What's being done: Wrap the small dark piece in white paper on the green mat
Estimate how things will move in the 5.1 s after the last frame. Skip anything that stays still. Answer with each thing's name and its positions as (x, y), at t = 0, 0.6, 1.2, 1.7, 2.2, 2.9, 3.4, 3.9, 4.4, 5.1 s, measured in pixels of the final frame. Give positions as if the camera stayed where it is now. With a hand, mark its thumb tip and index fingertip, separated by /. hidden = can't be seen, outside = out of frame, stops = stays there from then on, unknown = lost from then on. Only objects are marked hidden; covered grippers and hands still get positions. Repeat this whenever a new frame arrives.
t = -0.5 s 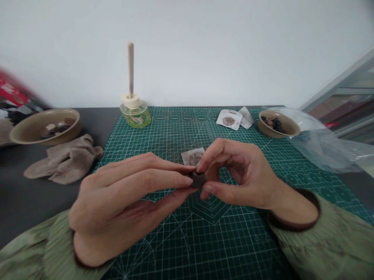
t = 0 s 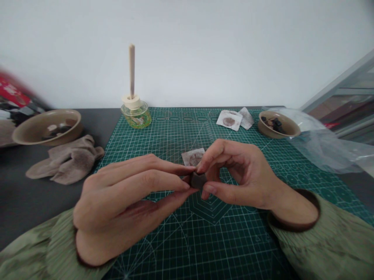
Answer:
small dark piece: (198, 181) (198, 180) (196, 175) (196, 171) (196, 168) (194, 165) (198, 159) (208, 158) (203, 166) (203, 170)
left hand: (190, 190)/(189, 191) (190, 189)/(186, 188) (187, 178)/(184, 171) (192, 175)/(194, 158) (192, 174)/(193, 166) (194, 173)/(190, 164) (200, 169)/(198, 154) (216, 164)/(202, 156) (210, 176)/(200, 165) (205, 191)/(203, 169)
right hand: (198, 200)/(202, 174) (198, 200)/(201, 175) (198, 191)/(201, 165) (196, 181)/(198, 166) (195, 178)/(198, 164) (193, 176)/(193, 161) (196, 167)/(199, 154) (206, 172)/(203, 151) (202, 175)/(202, 162) (200, 179)/(201, 167)

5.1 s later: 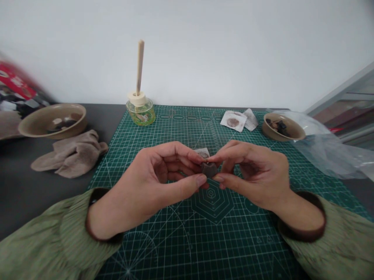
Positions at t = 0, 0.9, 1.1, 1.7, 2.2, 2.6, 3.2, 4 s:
small dark piece: (209, 169) (210, 153) (205, 158) (201, 158) (199, 158) (200, 161) stops
left hand: (211, 191)/(209, 168) (196, 171)/(199, 158) (191, 172)/(195, 162) (189, 168)/(195, 160) (196, 166)/(195, 157) (197, 166)/(197, 162) stops
right hand: (205, 178)/(207, 166) (205, 161)/(209, 154) (202, 160)/(202, 159) (201, 162)/(200, 158) (199, 167)/(202, 157) (200, 182)/(202, 157) (200, 178)/(203, 157) (201, 181)/(204, 159)

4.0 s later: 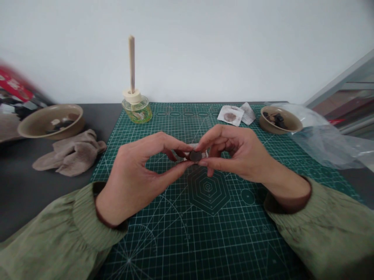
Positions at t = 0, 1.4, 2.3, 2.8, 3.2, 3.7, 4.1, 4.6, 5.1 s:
left hand: (191, 160)/(192, 154) (186, 166)/(191, 154) (187, 164)/(190, 157) stops
right hand: (195, 174)/(198, 153) (197, 157)/(197, 152) (192, 158)/(193, 153) (194, 157)/(195, 152) (195, 155)/(196, 151) (192, 157)/(194, 153) (193, 157)/(195, 152) (192, 158)/(194, 154) (193, 154)/(195, 150)

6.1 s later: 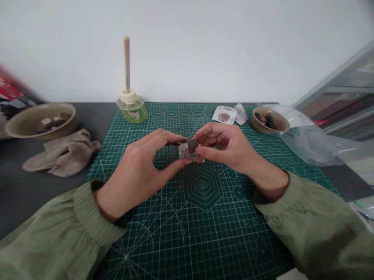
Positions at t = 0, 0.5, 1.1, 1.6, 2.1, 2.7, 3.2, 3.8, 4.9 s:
small dark piece: (192, 146) (191, 154) (193, 161) (194, 158) (194, 163) (193, 157) stops
left hand: (190, 158)/(186, 144) (189, 159)/(188, 154) (191, 167)/(193, 161) (194, 167)/(192, 154) (194, 170)/(195, 163) (194, 166)/(192, 156) (185, 145)/(196, 155) (195, 168)/(194, 158) (191, 159)/(195, 155)
right hand: (191, 161)/(193, 143) (193, 171)/(193, 149) (197, 177)/(196, 154) (194, 177)/(196, 151) (188, 168)/(196, 152) (188, 173)/(197, 155) (190, 174)/(198, 157) (188, 174)/(198, 158) (188, 172)/(197, 158)

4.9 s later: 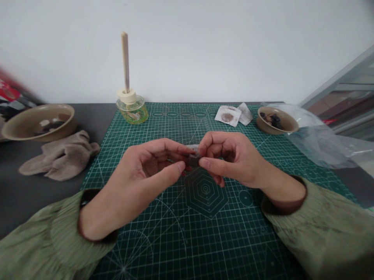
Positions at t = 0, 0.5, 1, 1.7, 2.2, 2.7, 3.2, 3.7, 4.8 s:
left hand: (194, 163)/(198, 158) (199, 172)/(198, 159) (198, 159)/(198, 162) (197, 159)/(199, 160) (196, 164)/(200, 158) (192, 156)/(199, 160) (188, 156)/(197, 157) (196, 173)/(196, 158) (198, 170)/(198, 156)
right hand: (190, 177)/(201, 161) (190, 177)/(201, 161) (191, 178)/(200, 161) (190, 179)/(201, 162) (193, 170)/(199, 158) stops

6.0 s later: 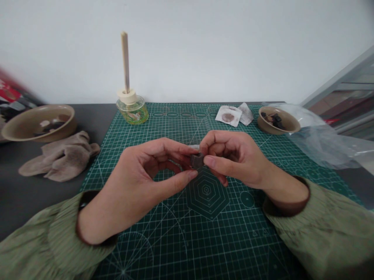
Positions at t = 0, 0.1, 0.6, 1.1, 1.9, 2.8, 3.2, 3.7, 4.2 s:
small dark piece: (198, 162) (198, 162) (202, 171) (204, 177) (202, 176) (194, 157) (196, 148) (195, 155) (195, 156)
left hand: (201, 174)/(201, 158) (199, 174)/(202, 158) (201, 182)/(203, 166) (204, 190)/(206, 172) (206, 185)/(205, 170) (196, 168)/(194, 155) (191, 160)/(190, 149) (182, 165)/(189, 155) (183, 166)/(190, 155)
right hand: (193, 174)/(203, 160) (193, 174)/(203, 161) (199, 183)/(205, 168) (203, 189)/(205, 174) (201, 191)/(205, 171) (192, 177)/(194, 147) (194, 156)/(198, 147) (196, 157)/(194, 153) (195, 158)/(195, 153)

